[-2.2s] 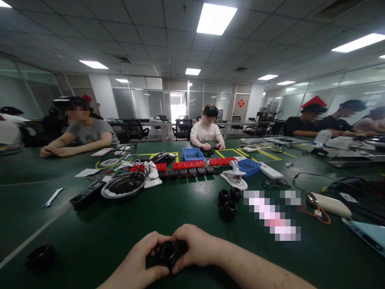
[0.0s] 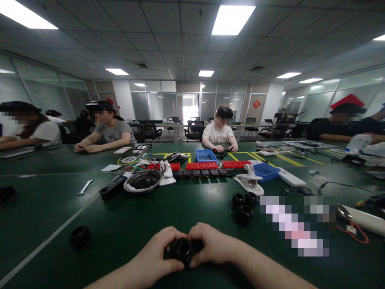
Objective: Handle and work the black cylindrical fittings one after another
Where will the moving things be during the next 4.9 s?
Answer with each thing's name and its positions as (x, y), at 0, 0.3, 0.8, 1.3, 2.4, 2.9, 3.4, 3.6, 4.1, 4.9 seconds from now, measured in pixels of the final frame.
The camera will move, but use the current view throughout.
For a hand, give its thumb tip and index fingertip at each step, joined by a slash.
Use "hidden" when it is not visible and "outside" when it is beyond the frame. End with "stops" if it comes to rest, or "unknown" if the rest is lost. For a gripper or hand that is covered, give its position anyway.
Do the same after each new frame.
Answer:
left hand: (178, 265)/(189, 243) (180, 256)/(185, 239) (180, 263)/(189, 242) (178, 260)/(188, 238) (180, 263)/(186, 244) (178, 262)/(188, 240) (180, 256)/(183, 241) (182, 256)/(185, 231) (181, 253)/(183, 238) (182, 257)/(185, 239)
right hand: (191, 269)/(191, 252) (179, 273)/(189, 244) (188, 272)/(189, 250) (189, 271)/(186, 248) (183, 274)/(190, 249) (191, 267)/(188, 251) (178, 273)/(189, 243) (185, 274)/(182, 240) (180, 268)/(190, 243) (179, 276)/(189, 244)

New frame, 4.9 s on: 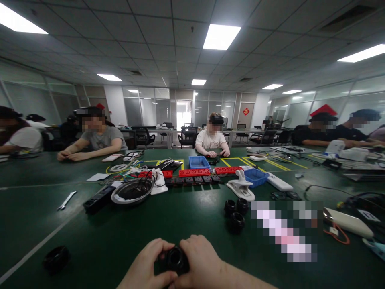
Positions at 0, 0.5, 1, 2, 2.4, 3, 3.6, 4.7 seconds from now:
black cylindrical fitting: (176, 260) (176, 259) (176, 260) (176, 257) (177, 258) (176, 256) (176, 254) (171, 253)
left hand: (173, 273)/(177, 253) (175, 272)/(178, 254) (173, 272)/(180, 248) (173, 270)/(178, 252) (170, 269)/(181, 246) (171, 267)/(178, 249) (173, 263)/(176, 247) (172, 271)/(173, 242)
right hand: outside/(181, 257) (177, 285)/(182, 262) (183, 287)/(183, 264) (173, 288)/(181, 258) (181, 288)/(174, 255) outside/(180, 253) (170, 281)/(183, 254) (171, 267)/(178, 232)

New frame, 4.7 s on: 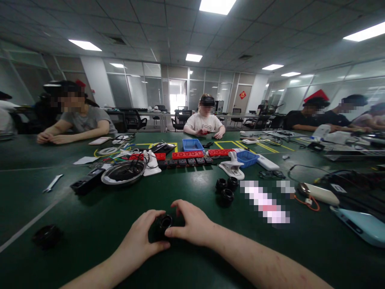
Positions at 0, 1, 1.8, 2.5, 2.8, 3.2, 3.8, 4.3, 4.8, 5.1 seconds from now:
black cylindrical fitting: (164, 226) (155, 224) (189, 258) (240, 196) (235, 197) stops
small black threaded ring: hidden (184, 213) (182, 214) (182, 214) (182, 214) (181, 211) (254, 227) (243, 191) (239, 191) (236, 191)
left hand: (165, 240)/(166, 216) (160, 232)/(155, 217) (170, 288)/(163, 271) (173, 274)/(164, 271) (172, 271)/(163, 269) (171, 265)/(163, 269) (171, 263)/(164, 267) (170, 262)/(164, 267) (136, 235)/(142, 211) (52, 216)/(52, 197)
right hand: (164, 237)/(171, 208) (180, 224)/(183, 204) (186, 279)/(190, 251) (238, 202)/(242, 194) (238, 212)/(239, 207) (177, 214)/(186, 208) (258, 240)/(245, 222) (241, 195)/(241, 185) (239, 195)/(240, 182) (243, 194)/(242, 183)

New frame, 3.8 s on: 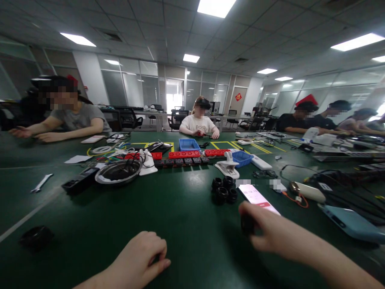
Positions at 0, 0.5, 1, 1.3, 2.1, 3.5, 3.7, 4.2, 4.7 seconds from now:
small black threaded ring: (247, 223) (238, 189) (234, 189) (231, 190) (231, 190) (231, 190) (231, 190) (231, 190) hidden
black cylindrical fitting: (36, 238) (36, 238) (36, 238) (36, 238) (184, 234) (168, 230) (171, 232) stops
left hand: (167, 260)/(160, 265) (167, 260)/(160, 265) (132, 233)/(139, 209) (42, 216)/(41, 197) (178, 245)/(183, 215) (172, 235)/(171, 225) (169, 236)/(175, 224) (169, 234)/(172, 221) (167, 237)/(172, 222)
right hand: (252, 235)/(240, 218) (236, 193)/(236, 183) (234, 193)/(234, 181) (237, 192)/(237, 181) (182, 256)/(176, 224) (168, 248)/(176, 229) (171, 248)/(170, 226) (161, 248)/(173, 225) (170, 244)/(175, 227)

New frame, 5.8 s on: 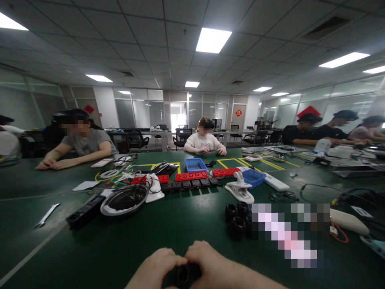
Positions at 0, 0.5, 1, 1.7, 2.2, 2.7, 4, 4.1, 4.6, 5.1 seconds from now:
left hand: outside/(191, 272) outside/(188, 276) outside/(180, 271) outside/(181, 272) outside/(191, 260) (183, 288)/(183, 269) (179, 287)/(182, 264) (181, 287)/(182, 264) outside/(185, 265) (181, 286)/(184, 265)
right hand: outside/(189, 276) outside/(180, 273) outside/(188, 274) outside/(186, 267) outside/(181, 276) outside/(185, 269) outside/(185, 267) outside/(179, 263) outside/(185, 277) outside/(184, 276)

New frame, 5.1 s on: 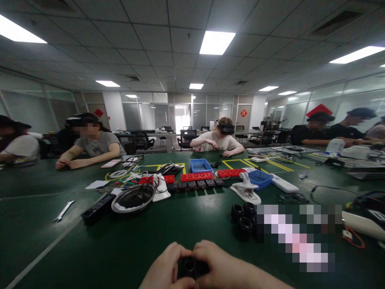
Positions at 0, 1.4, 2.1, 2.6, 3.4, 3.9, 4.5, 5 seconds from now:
black cylindrical fitting: (189, 267) (192, 278) (192, 276) (192, 276) (193, 275) (191, 288) (191, 280) (192, 282)
left hand: (190, 283)/(192, 262) outside/(198, 266) outside/(195, 269) outside/(190, 274) (191, 287)/(191, 270) outside/(193, 277) outside/(186, 278) outside/(186, 279)
right hand: outside/(192, 273) outside/(194, 277) outside/(191, 281) outside/(197, 277) outside/(197, 273) outside/(187, 284) outside/(193, 279) outside/(196, 282)

